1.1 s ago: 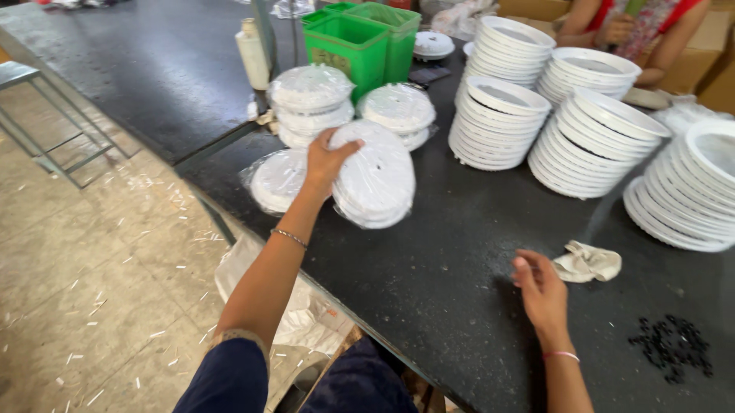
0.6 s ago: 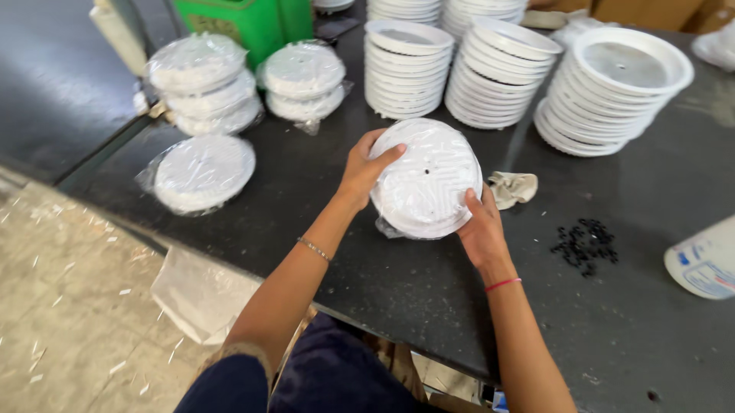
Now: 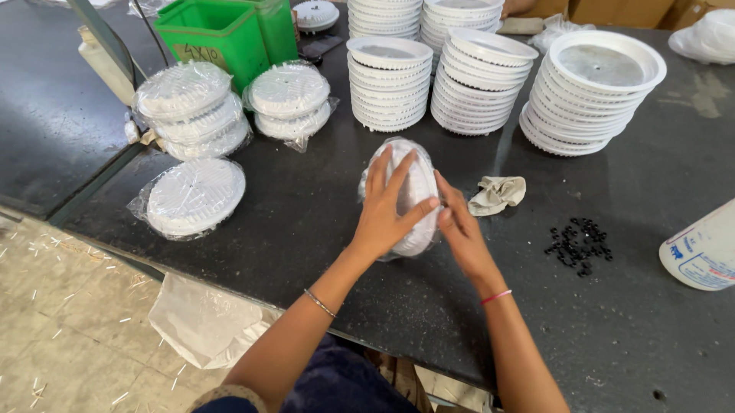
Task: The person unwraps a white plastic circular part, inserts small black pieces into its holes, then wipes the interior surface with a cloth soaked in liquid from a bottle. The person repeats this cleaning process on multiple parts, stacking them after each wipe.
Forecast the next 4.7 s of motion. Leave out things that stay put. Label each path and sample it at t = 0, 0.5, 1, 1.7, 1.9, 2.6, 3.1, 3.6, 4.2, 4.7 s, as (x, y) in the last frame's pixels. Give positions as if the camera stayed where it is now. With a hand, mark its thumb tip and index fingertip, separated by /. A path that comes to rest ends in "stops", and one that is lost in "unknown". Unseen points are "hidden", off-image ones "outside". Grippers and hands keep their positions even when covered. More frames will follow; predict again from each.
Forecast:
white plastic circular part: (404, 197) (414, 202) (410, 202) (402, 197) (398, 193) (395, 209) (400, 216) (400, 216) (400, 216) (415, 219)
clear plastic wrapper bag: (402, 197) (412, 202) (410, 201) (405, 197) (403, 193) (401, 209) (411, 217) (418, 211) (417, 218) (429, 226)
left hand: (434, 205)/(412, 158) (434, 199)/(433, 192) (441, 201)/(440, 192) (397, 166)/(390, 161) (376, 153)/(371, 147) (384, 178)/(380, 172) (435, 191)/(429, 187) (459, 167)/(444, 168) (373, 144)/(362, 144) (378, 176)/(369, 177)
right hand: (434, 214)/(437, 176) (442, 212)/(446, 198) (448, 205)/(448, 195) (455, 202)/(456, 203) (458, 204)/(458, 205) (453, 202)/(456, 198) (492, 188)/(500, 190) (486, 201)/(481, 184) (478, 213)/(466, 208) (478, 208)/(464, 213)

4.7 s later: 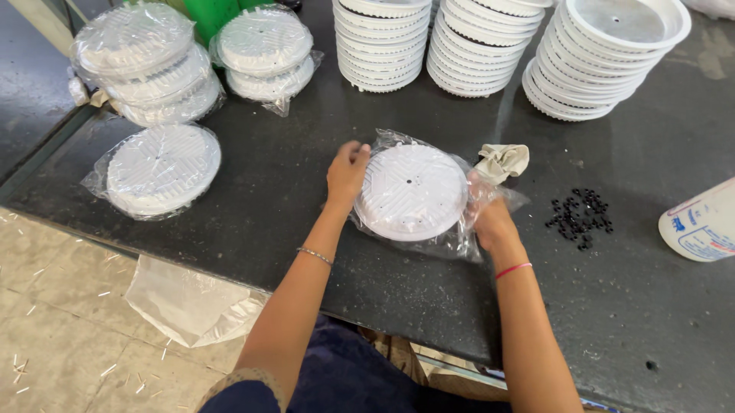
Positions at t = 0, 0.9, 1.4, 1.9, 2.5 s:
white plastic circular part: (411, 192) (434, 180) (432, 182) (430, 184) (423, 181)
clear plastic wrapper bag: (423, 195) (297, 224) hidden hidden hidden
left hand: (368, 142)/(358, 142) (272, 236)/(278, 222) (162, 280)/(156, 284) (271, 281)/(249, 282) (239, 296)/(221, 284)
right hand: (474, 176)/(459, 181) (504, 167)/(491, 169) (510, 171)/(488, 163) (514, 182)/(500, 183) (506, 179)/(484, 191)

